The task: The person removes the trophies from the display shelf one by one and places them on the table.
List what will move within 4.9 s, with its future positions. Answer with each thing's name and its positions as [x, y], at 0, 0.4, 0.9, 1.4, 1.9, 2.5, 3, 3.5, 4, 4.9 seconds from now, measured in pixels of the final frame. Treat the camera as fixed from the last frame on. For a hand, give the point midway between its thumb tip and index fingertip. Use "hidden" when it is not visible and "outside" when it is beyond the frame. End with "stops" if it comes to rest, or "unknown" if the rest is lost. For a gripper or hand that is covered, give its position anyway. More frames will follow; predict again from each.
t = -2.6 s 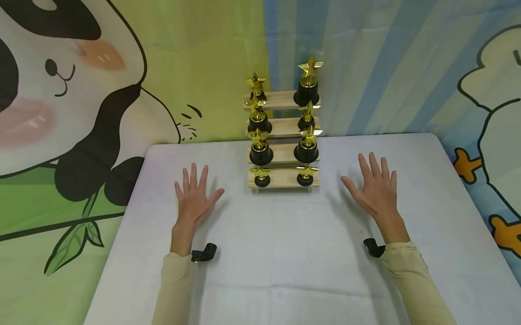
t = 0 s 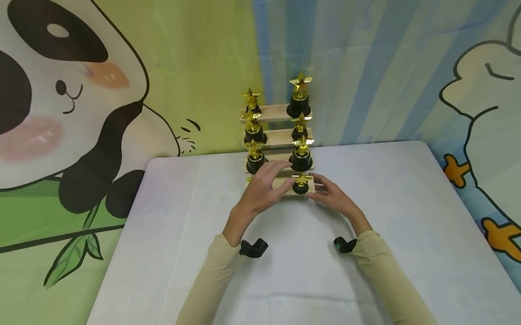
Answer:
small gold star trophy: [301, 184] [301, 184] [302, 187] [302, 187] [303, 187] [303, 187] [297, 193] [285, 207] [291, 223] [308, 221]
left hand: [291, 174] [303, 175] [306, 176] [305, 179] [304, 178] [304, 181] [298, 188] [286, 203] [293, 221] [311, 218]

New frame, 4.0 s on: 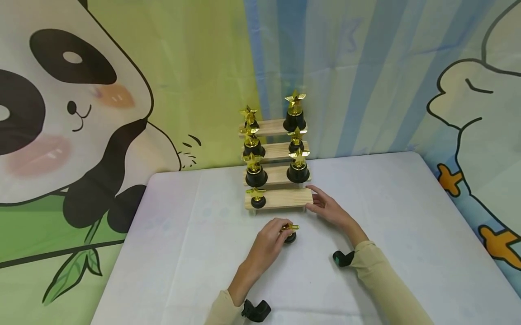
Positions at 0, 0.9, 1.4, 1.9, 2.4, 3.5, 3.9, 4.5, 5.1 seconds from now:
small gold star trophy: [290, 233] [307, 231] stops
left hand: [291, 230] [309, 226] [314, 227] [313, 227] [313, 228] [253, 185] [258, 190] [259, 191] [259, 197]

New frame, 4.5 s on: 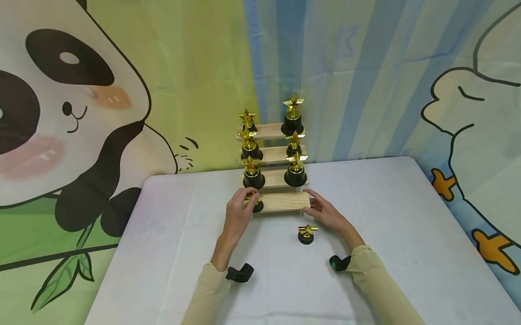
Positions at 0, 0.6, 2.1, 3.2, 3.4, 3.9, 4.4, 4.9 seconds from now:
small gold star trophy: [257, 203] [257, 207] [264, 222] [280, 238] [281, 240] stops
left hand: [256, 195] [257, 200] [265, 216] [283, 233] [285, 235] [286, 237] stops

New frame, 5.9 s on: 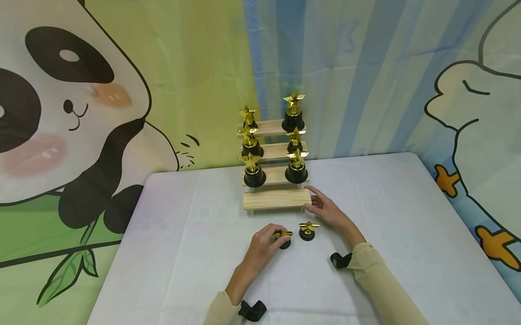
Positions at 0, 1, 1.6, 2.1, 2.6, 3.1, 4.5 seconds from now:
large gold star trophy: [296, 168] [296, 168] [296, 168] [299, 168] [300, 168] [295, 176] [286, 188]
left hand: [287, 237] [273, 210] [289, 156] [297, 154] [299, 154] [293, 162] [285, 177]

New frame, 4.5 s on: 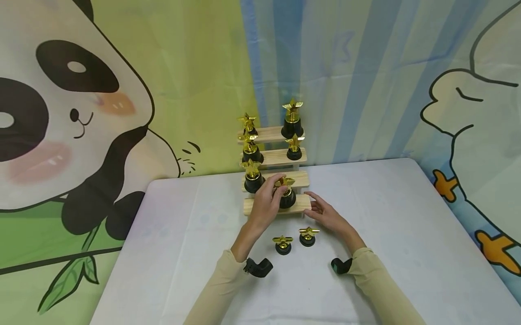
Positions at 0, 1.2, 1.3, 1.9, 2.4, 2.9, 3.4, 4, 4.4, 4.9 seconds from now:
large gold star trophy: [286, 192] [269, 207] [268, 208] [254, 219] [250, 227] [254, 244] stops
left hand: [285, 182] [267, 195] [265, 196] [250, 207] [246, 215] [250, 232] [250, 237] stops

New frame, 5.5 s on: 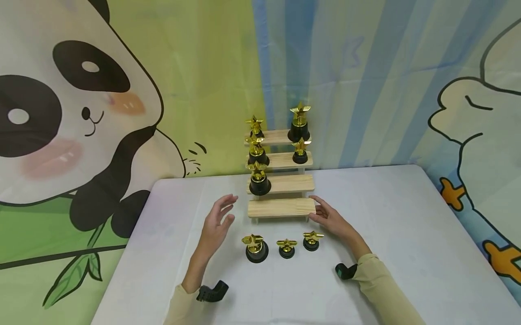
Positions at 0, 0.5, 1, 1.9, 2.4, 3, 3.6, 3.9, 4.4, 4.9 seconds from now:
large gold star trophy: [259, 180] [259, 180] [259, 180] [259, 180] [257, 181] [249, 185] [239, 192] [234, 201] [221, 227] [220, 250]
left hand: [233, 204] [251, 158] [258, 165] [258, 165] [257, 165] [245, 168] [235, 174] [228, 183] [213, 212] [211, 236]

